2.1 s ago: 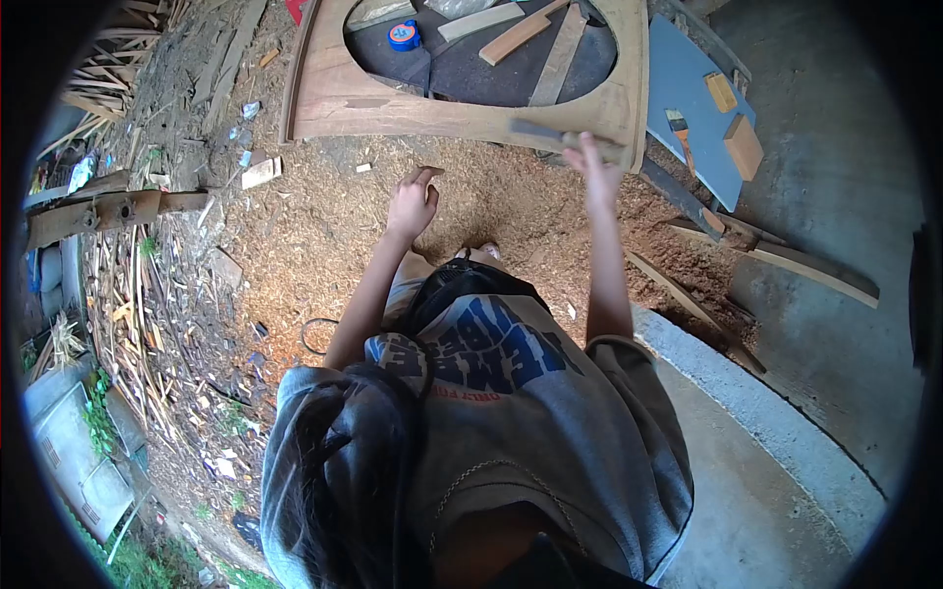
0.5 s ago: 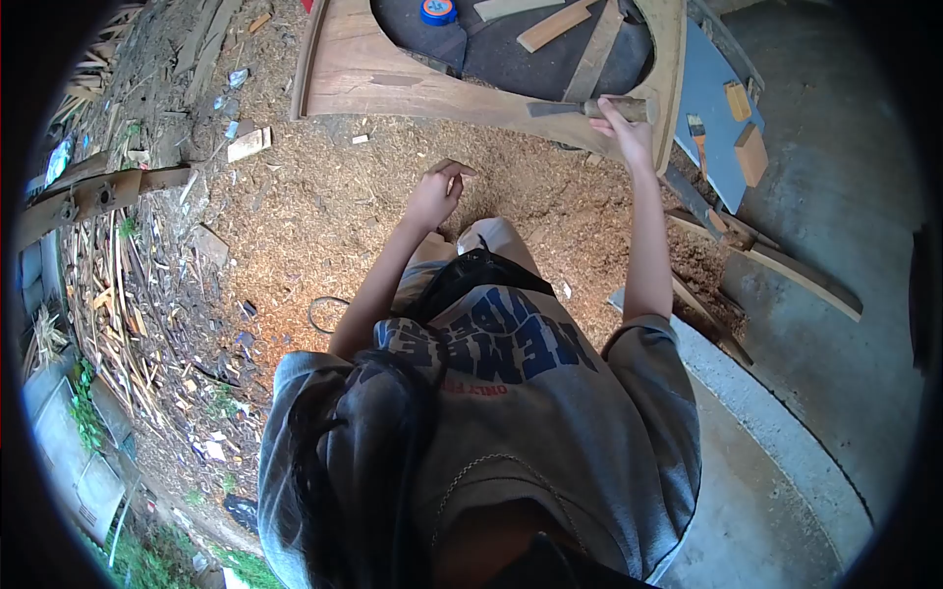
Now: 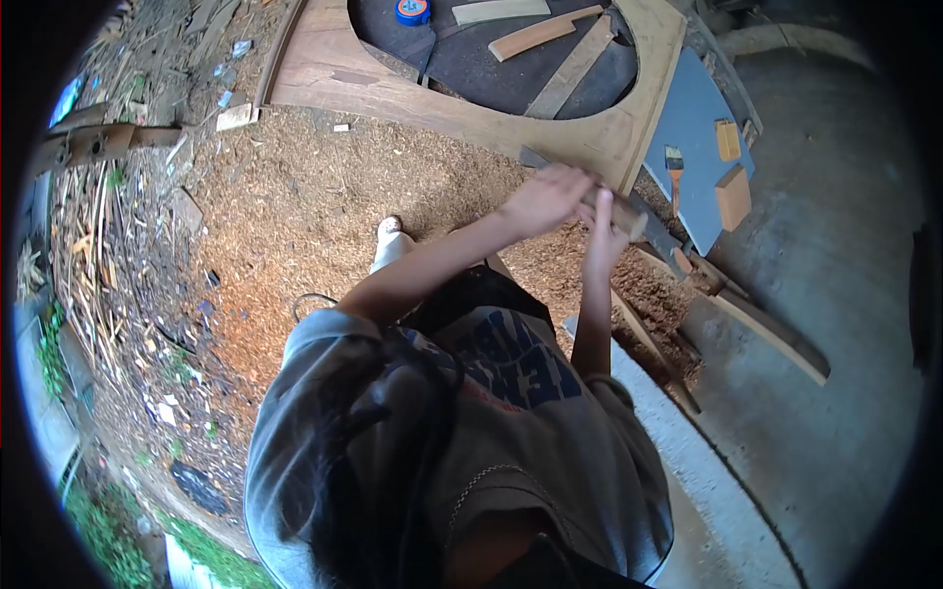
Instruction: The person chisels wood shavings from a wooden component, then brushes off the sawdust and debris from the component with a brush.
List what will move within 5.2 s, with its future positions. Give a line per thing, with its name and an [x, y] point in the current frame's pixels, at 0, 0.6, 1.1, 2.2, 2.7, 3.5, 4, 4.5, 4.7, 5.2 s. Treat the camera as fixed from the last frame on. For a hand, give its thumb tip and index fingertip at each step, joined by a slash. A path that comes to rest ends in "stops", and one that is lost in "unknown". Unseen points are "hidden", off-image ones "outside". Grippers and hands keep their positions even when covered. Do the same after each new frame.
wood-handled chisel: [586, 191] [629, 206] [560, 165] [340, 172] [328, 233] [629, 193] [598, 163] [551, 142] [528, 132] [473, 117]
wooden striking stick: [532, 37] [532, 37] [532, 37] [532, 37] [535, 47] [714, 280] [692, 246] [655, 216] [608, 198] [541, 177]
left hand: [576, 205]/[592, 174] [636, 220]/[649, 203] [577, 180]/[586, 163] [355, 166]/[350, 154] [340, 227]/[335, 216] [632, 211]/[649, 198] [607, 179]/[618, 159] [568, 157]/[570, 133] [547, 144]/[548, 122] [493, 121]/[489, 104]
right hand: [601, 193]/[612, 182] [673, 266]/[662, 258] [662, 269]/[655, 263] [585, 73]/[583, 76] [530, 28]/[562, 38] [717, 284]/[711, 279] [690, 246]/[684, 240] [651, 217]/[646, 212] [607, 203]/[601, 202] [534, 194]/[538, 177]

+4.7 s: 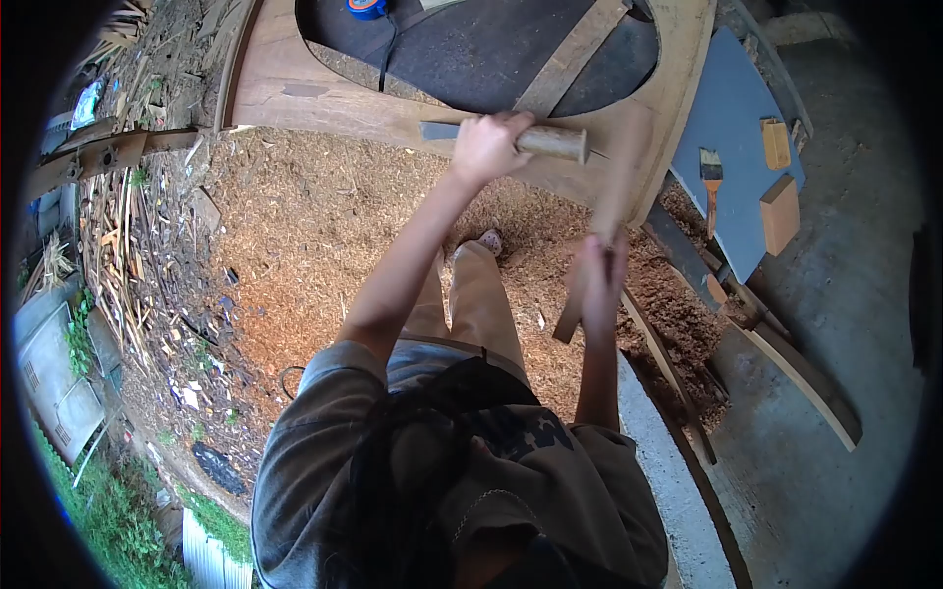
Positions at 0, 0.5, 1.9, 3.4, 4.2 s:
wood-handled chisel: [505, 137] [431, 124] [583, 188] [424, 130] [645, 176]
wooden striking stick: [606, 228] [510, 200] [680, 311] [505, 207] [724, 301]
left hand: [532, 151]/[532, 122] [457, 125]/[450, 104] [597, 213]/[608, 187] [447, 133]/[444, 113] [659, 191]/[665, 178]
right hand: [605, 236]/[600, 231] [498, 225]/[509, 200] [683, 304]/[680, 292] [489, 211]/[486, 210] [729, 300]/[727, 290]

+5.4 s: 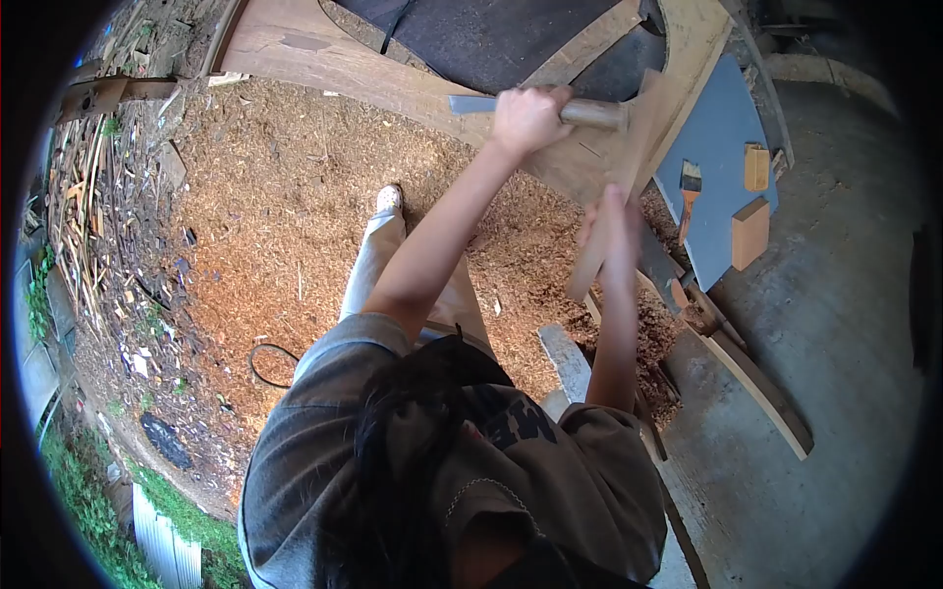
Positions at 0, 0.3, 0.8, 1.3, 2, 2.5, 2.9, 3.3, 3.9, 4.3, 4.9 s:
wood-handled chisel: [538, 109] [488, 102] [399, 107] [507, 135] [618, 175] [595, 153] [551, 136] [485, 126] [447, 142] [666, 192] [642, 153]
wooden striking stick: [617, 191] [565, 185] [583, 198] [645, 233] [725, 301] [650, 251] [652, 249] [653, 233] [611, 230] [676, 318] [700, 251]
left hand: [569, 114]/[560, 100] [524, 103]/[511, 92] [434, 95]/[424, 87] [533, 145]/[533, 127] [630, 199]/[644, 179] [617, 169]/[620, 154] [577, 152]/[580, 130] [523, 134]/[516, 118] [474, 147]/[477, 123] [668, 212]/[692, 198] [662, 170]/[670, 156]
right hand: [612, 186]/[606, 182] [555, 184]/[560, 175] [574, 191]/[574, 183] [647, 227]/[638, 224] [737, 294]/[723, 287] [649, 244]/[640, 246] [631, 236]/[626, 243] [643, 218]/[637, 215] [605, 218]/[609, 211] [677, 315]/[671, 311] [709, 246]/[695, 249]

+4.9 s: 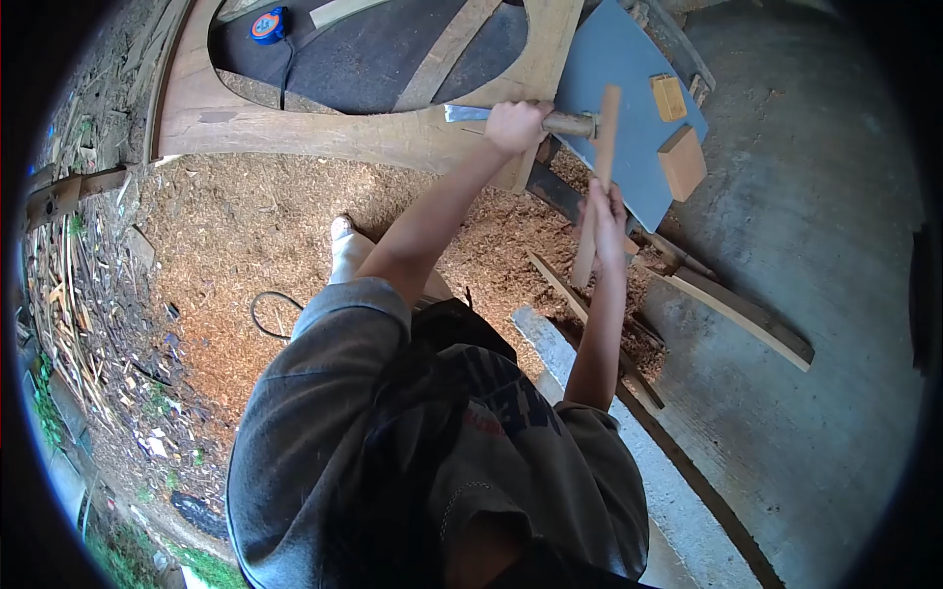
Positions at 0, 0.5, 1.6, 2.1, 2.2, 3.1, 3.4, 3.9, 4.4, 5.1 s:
wood-handled chisel: [523, 118] [473, 113] [327, 123] [364, 127] [471, 144] [515, 141] [485, 131] [416, 132] [385, 137] [535, 211]
wooden striking stick: [598, 187] [575, 178] [444, 155] [529, 198] [576, 228] [622, 228] [604, 214] [517, 204] [459, 187] [598, 282]
left hand: [547, 126]/[551, 111] [494, 118]/[496, 101] [352, 114]/[345, 104] [385, 124]/[383, 102] [481, 157]/[496, 129] [536, 147]/[540, 135] [513, 135]/[509, 124] [452, 129]/[443, 118] [418, 131]/[409, 124] [538, 232]/[561, 222]
right hand: [602, 179]/[597, 187] [569, 167]/[565, 172] [438, 121]/[450, 129] [519, 190]/[528, 196] [570, 216]/[570, 223] [615, 206]/[602, 209] [612, 198]/[596, 202] [509, 183]/[508, 195] [446, 174]/[449, 192] [601, 267]/[588, 276]

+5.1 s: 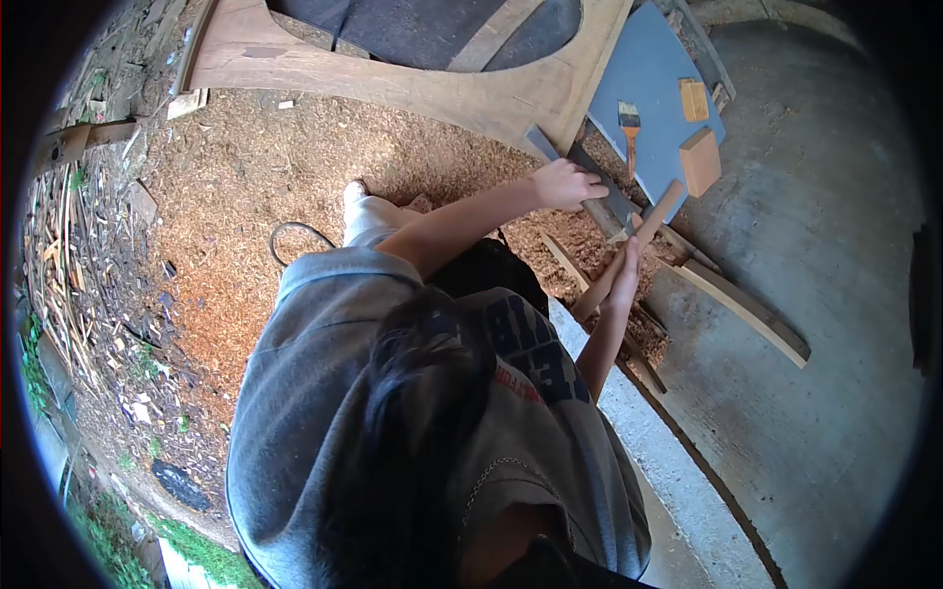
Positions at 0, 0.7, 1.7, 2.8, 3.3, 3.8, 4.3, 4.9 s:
wood-handled chisel: [576, 181] [548, 170] [432, 109] [336, 90] [556, 137] [524, 99] [496, 90] [431, 67]
wooden striking stick: [631, 252] [619, 266] [568, 171] [527, 180] [607, 244] [584, 182] [587, 187] [554, 163]
left hand: [577, 201]/[599, 193] [556, 186]/[572, 174] [447, 123]/[459, 105] [350, 87]/[348, 77] [563, 158]/[578, 138] [557, 116]/[559, 99] [523, 97]/[515, 85] [461, 70]/[447, 63]
right hand: [635, 238]/[620, 246] [618, 258]/[606, 266] [541, 166]/[539, 173] [516, 176]/[520, 171] [604, 239]/[597, 234] [579, 182]/[578, 181] [599, 167]/[584, 165] [556, 144]/[540, 148]

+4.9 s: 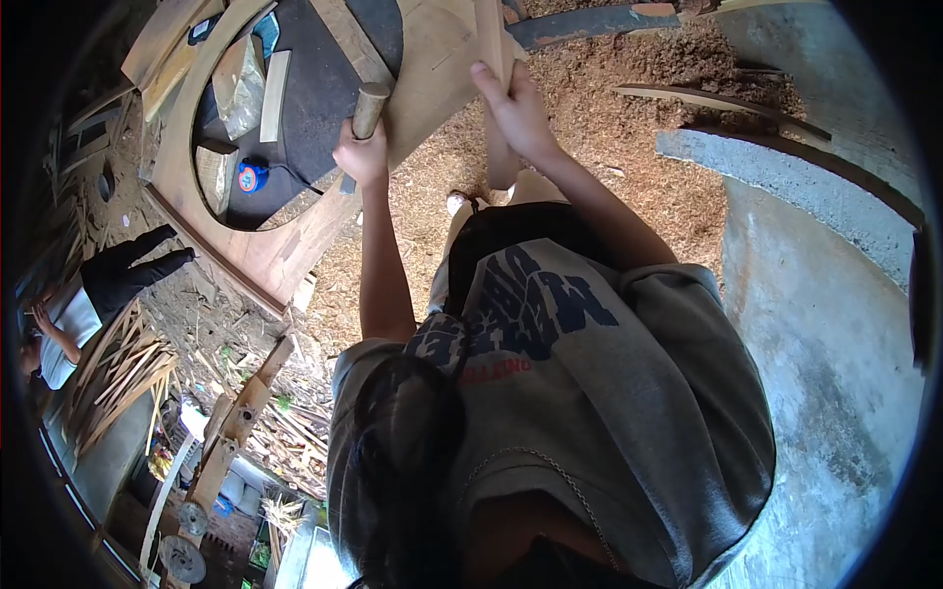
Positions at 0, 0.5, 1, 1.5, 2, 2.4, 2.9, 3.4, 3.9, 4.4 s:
wood-handled chisel: [361, 138] [345, 169] [356, 179] [460, 85] [426, 98] [399, 122] [373, 152] [349, 184] [450, 108] [478, 76]
wooden striking stick: [497, 81] [439, 130] [504, 112] [648, 72] [555, 90] [520, 126] [517, 97] [473, 137] [588, 101] [614, 96]
left hand: [375, 115]/[364, 123] [359, 146]/[346, 154] [374, 160]/[356, 158] [492, 78]/[474, 61] [448, 78]/[430, 75] [424, 99]/[406, 100] [391, 128]/[376, 134] [362, 156]/[351, 166] [473, 102]/[459, 80] [504, 64]/[484, 51]
right hand: [467, 80]/[481, 80] [418, 161]/[448, 136] [480, 123]/[497, 109] [641, 48]/[648, 46] [532, 91]/[548, 65] [499, 139]/[511, 116] [477, 109]/[499, 92] [456, 164]/[472, 134] [566, 113]/[581, 100] [595, 101]/[608, 93]

